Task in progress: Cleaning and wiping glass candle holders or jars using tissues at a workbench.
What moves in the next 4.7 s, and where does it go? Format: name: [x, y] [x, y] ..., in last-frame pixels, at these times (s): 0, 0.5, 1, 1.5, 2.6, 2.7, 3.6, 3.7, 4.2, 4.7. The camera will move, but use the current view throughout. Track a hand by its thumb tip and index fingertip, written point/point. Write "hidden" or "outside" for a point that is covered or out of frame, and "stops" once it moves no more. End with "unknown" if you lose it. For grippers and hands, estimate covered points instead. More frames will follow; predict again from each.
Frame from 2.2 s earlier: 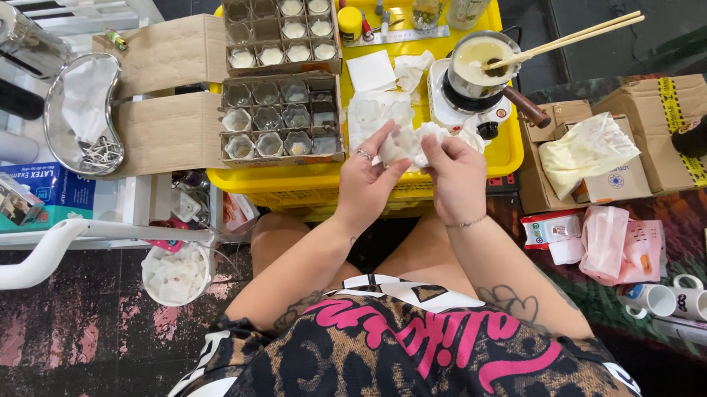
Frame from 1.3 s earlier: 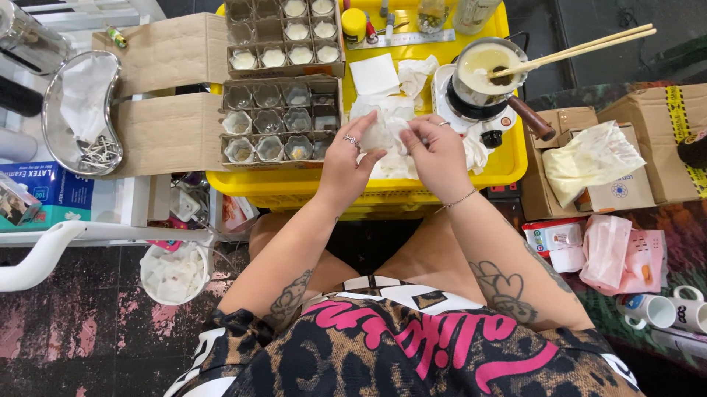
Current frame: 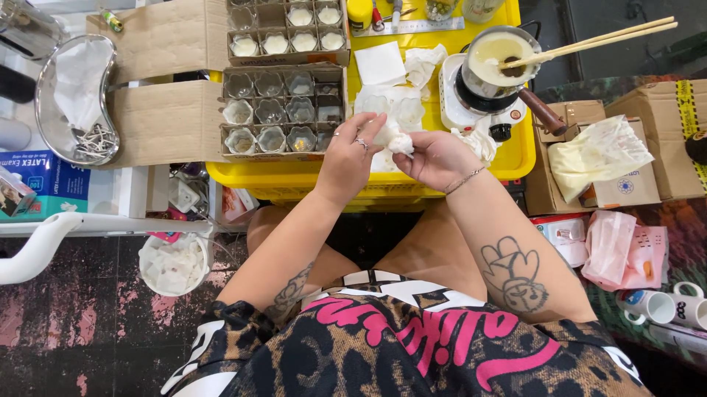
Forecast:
small crumpled white tissue: [400, 142] [401, 136] [399, 143] [402, 134] [399, 141] [399, 141] [406, 126] [398, 129] [399, 140] [414, 133]
left hand: [377, 148]/[384, 115] [384, 147]/[375, 110] [379, 152]/[379, 115] [386, 151]/[379, 118] [387, 153]/[381, 123] [387, 151]/[381, 122] [375, 137]/[378, 116] [379, 140]/[381, 119] [378, 133]/[384, 119] [373, 128]/[388, 122]
right hand: [406, 132]/[395, 134] [405, 125]/[398, 120] [390, 149]/[388, 130] [398, 136]/[414, 126] [393, 147]/[399, 140] [394, 146]/[398, 138] [409, 127]/[407, 119] [400, 139]/[396, 127] [396, 146]/[400, 135] [403, 136]/[412, 128]

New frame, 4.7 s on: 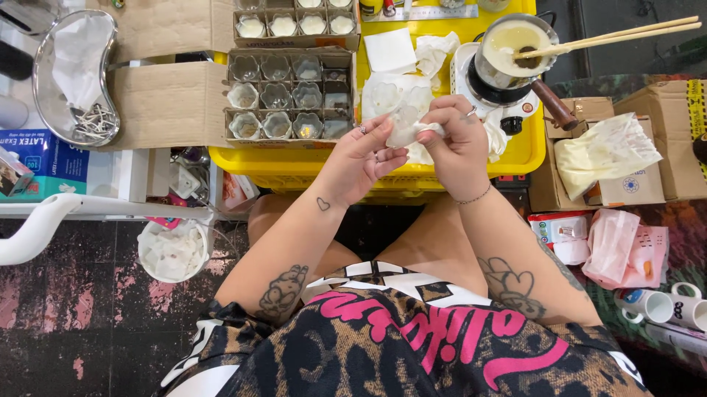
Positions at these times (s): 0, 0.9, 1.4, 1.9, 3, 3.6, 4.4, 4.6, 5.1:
small faceted glass candle holder: [402, 126] [380, 101] [376, 105] [374, 106] [413, 130] [418, 137] [390, 163] [384, 166] [400, 178]
small crumpled white tissue: [426, 130] [492, 132] [483, 135] stops
white tissue sheet: hidden hidden hidden hidden [580, 231] [697, 205] [416, 172] [408, 185] [427, 174]
left hand: [383, 124]/[398, 118] [363, 107]/[371, 104] [357, 114]/[369, 105] [353, 108]/[371, 99] [391, 125]/[419, 123] [393, 128]/[423, 127] [379, 164]/[383, 142] [377, 168]/[378, 144] [397, 186]/[391, 160]
right hand: [414, 132]/[423, 125] [489, 142]/[500, 140] [468, 164]/[454, 152] [505, 181]/[509, 177] [567, 239]/[575, 244] outside [424, 196]/[442, 158] [433, 196]/[424, 170] [411, 196]/[441, 183]

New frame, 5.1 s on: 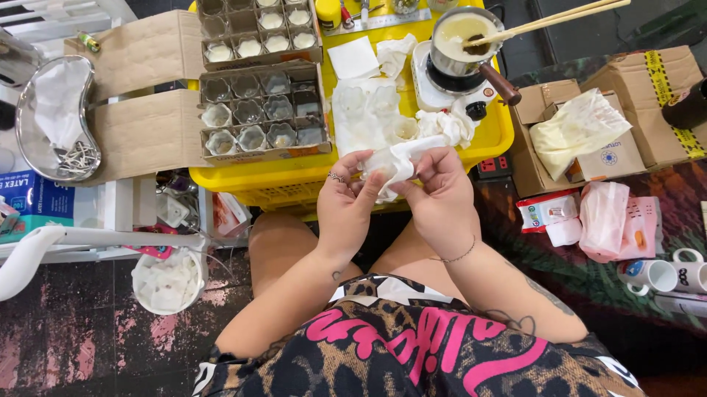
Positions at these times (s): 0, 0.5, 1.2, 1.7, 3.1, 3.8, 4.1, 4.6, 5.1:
small faceted glass candle holder: [380, 169] [386, 173] [387, 175] [387, 179] [402, 182] [399, 178] [392, 174] [395, 178] [404, 189]
white tissue sheet: [404, 161] [417, 160] [402, 164] [401, 168] [441, 158] [441, 171] [426, 182] [423, 197] [439, 200]
left hand: [378, 176]/[370, 154] [375, 171]/[382, 156] [372, 165]/[380, 157] [387, 180]/[394, 160] [383, 164]/[412, 188] [389, 180]/[400, 165] [393, 179]/[403, 167] [396, 180]/[403, 168] [391, 177]/[406, 177]
right hand: [394, 185]/[418, 168] [406, 187]/[430, 185] [410, 197]/[435, 177] [410, 194]/[433, 185] [459, 159]/[446, 136] [450, 160]/[463, 136] [433, 188]/[462, 166] [406, 199]/[443, 185] [432, 195]/[456, 190]

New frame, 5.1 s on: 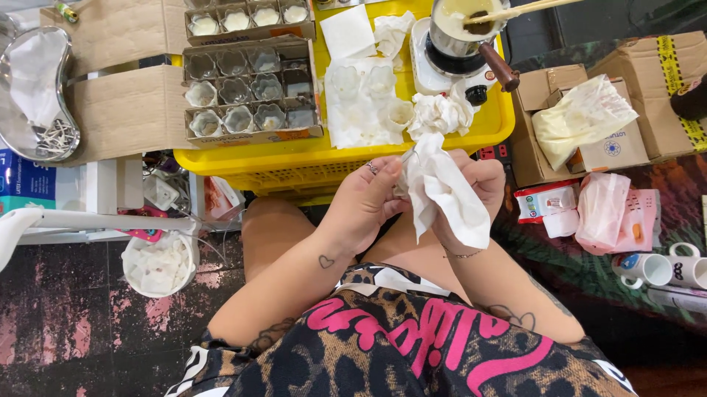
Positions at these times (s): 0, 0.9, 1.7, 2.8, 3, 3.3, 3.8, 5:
white tissue sheet: [441, 189] [427, 211] [456, 148] [423, 181] [409, 201] [409, 212] [422, 188] [430, 162]
left hand: [392, 163]/[407, 164] [396, 160]/[409, 177] [378, 153]/[410, 175] [380, 154]/[405, 180] [381, 154]/[397, 187] [391, 162]/[404, 197] [402, 177]/[406, 160] [387, 163]/[413, 171]
right hand: [434, 184]/[459, 179] [412, 212]/[447, 197] [464, 145]/[476, 131] [442, 178]/[430, 162] [409, 204]/[405, 186] [408, 217]/[402, 207] [410, 192]/[411, 187] [440, 162]/[429, 150]

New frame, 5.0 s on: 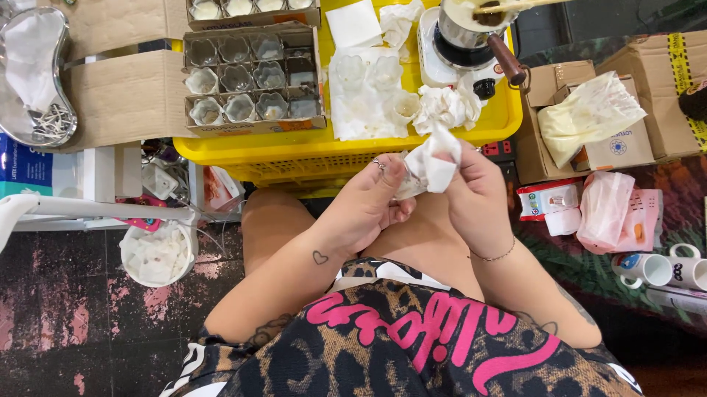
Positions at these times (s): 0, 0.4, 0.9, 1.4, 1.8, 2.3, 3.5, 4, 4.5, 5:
small faceted glass candle holder: [407, 180] [393, 155] [391, 150] [379, 141] [376, 138] [377, 146] [378, 154] [382, 158] [377, 157] [383, 155]
white tissue sheet: [434, 160] [412, 158] [425, 139] [413, 123] [394, 139] [388, 154] [388, 156] [397, 167] [431, 135] [420, 134]
left hand: [391, 160]/[417, 169] [393, 146]/[405, 143] [376, 122]/[405, 138] [355, 116]/[392, 130] [361, 121]/[378, 130] [364, 121]/[386, 132] [369, 137]/[381, 145] [372, 144]/[374, 145] [353, 134]/[382, 148] [364, 143]/[375, 146]
right hand: [445, 160]/[434, 148] [394, 174]/[398, 162] [406, 147]/[405, 140] [418, 126]/[419, 97] [402, 133]/[389, 119] [387, 163]/[388, 153] [397, 156]/[394, 146] [397, 152]/[396, 167] [448, 111]/[427, 126] [434, 136]/[423, 121]

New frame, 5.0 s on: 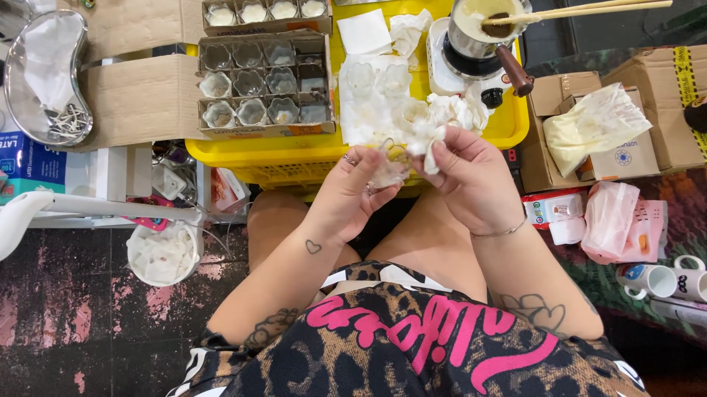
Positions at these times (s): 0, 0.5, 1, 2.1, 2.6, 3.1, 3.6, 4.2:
small faceted glass candle holder: [389, 164] [381, 170] [381, 169] [301, 146] [309, 99] [309, 107] [318, 100] [318, 100]
white tissue sheet: [425, 144] [401, 179] [411, 162] [455, 117] [449, 117] stops
left hand: [370, 152]/[381, 155] [384, 166]/[374, 154] [376, 162]/[372, 156] [320, 165]/[296, 122] [326, 112]/[299, 89] [323, 118]/[297, 105] [351, 130]/[330, 103] [359, 146]/[347, 123]
right hand: [440, 147]/[429, 132] [407, 180]/[400, 172] [428, 158]/[414, 149] [455, 130]/[450, 115] [443, 136]/[442, 123] [426, 140]/[452, 118] [422, 136]/[444, 129] [441, 129]/[455, 129]

